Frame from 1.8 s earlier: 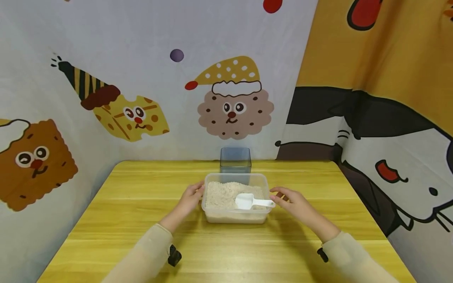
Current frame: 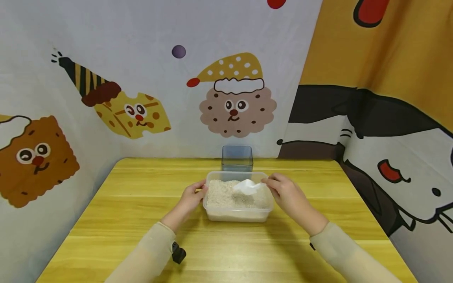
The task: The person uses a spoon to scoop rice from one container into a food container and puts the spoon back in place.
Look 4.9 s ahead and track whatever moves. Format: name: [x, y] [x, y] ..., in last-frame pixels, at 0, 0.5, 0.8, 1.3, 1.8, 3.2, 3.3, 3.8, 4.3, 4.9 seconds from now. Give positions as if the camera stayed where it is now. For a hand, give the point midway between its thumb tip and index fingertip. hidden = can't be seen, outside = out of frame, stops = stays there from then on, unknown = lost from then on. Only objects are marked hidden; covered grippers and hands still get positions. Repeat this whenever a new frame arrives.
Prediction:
white plastic scoop: [248, 187] [259, 187] [260, 189] [257, 190] [255, 190] [253, 178] [253, 176] [255, 161] [255, 154] [253, 153]
right hand: [265, 185] [270, 185] [272, 184] [270, 182] [270, 181] [276, 177] [276, 175] [278, 160] [278, 151] [275, 148]

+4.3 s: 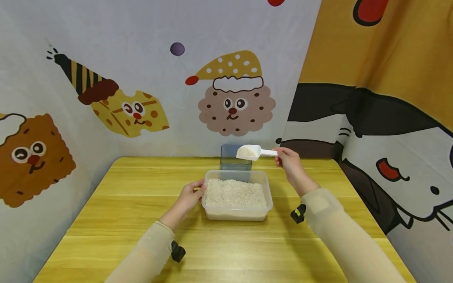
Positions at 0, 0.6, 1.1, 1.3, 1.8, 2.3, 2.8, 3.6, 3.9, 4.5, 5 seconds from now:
white plastic scoop: [254, 153] [252, 152] [252, 152] [252, 152] [251, 151] [248, 153] [249, 153] [250, 174] [253, 181] [258, 187] [259, 191]
right hand: [277, 150] [274, 146] [273, 146] [272, 145] [267, 145] [259, 150] [270, 150] [269, 166] [266, 176] [266, 185] [267, 184]

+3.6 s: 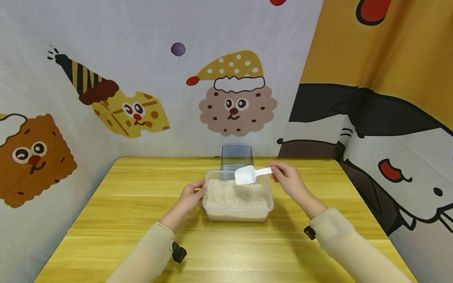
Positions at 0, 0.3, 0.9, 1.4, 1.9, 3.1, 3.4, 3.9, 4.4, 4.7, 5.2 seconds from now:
white plastic scoop: [251, 175] [254, 181] [260, 188] [261, 192] [259, 194] [254, 194] [252, 190] [252, 188] [251, 186] [252, 185] [253, 177]
right hand: [270, 167] [267, 176] [267, 186] [269, 185] [272, 185] [271, 185] [273, 184] [274, 184] [275, 183] [275, 182] [276, 177]

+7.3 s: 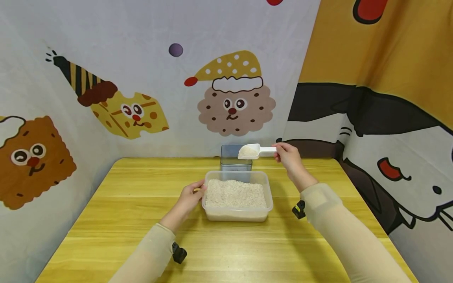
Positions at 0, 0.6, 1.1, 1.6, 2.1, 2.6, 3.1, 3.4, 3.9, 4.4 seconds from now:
white plastic scoop: [255, 151] [253, 151] [252, 152] [249, 155] [251, 153] [253, 152] [252, 163] [250, 172] [247, 180] [241, 181]
right hand: [276, 146] [274, 145] [268, 145] [261, 152] [270, 147] [276, 149] [275, 159] [272, 167] [263, 176] [256, 180]

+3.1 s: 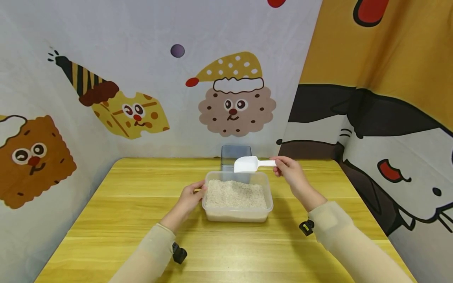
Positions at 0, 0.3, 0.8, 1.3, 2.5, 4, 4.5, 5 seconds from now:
white plastic scoop: [252, 164] [251, 173] [247, 180] [242, 182] [239, 189] [234, 182] [239, 177] [243, 174]
right hand: [276, 160] [273, 167] [264, 176] [256, 180] [252, 181] [255, 176] [261, 174] [266, 171]

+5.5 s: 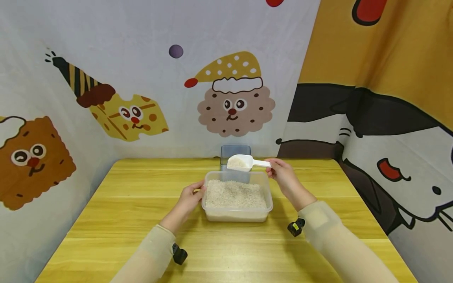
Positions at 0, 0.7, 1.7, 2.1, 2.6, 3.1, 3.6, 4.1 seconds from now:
white plastic scoop: [246, 163] [249, 154] [251, 154] [250, 155] [248, 156] [252, 154] [251, 160] [252, 178]
right hand: [269, 162] [271, 152] [271, 149] [265, 151] [262, 153] [274, 152] [274, 157] [271, 171]

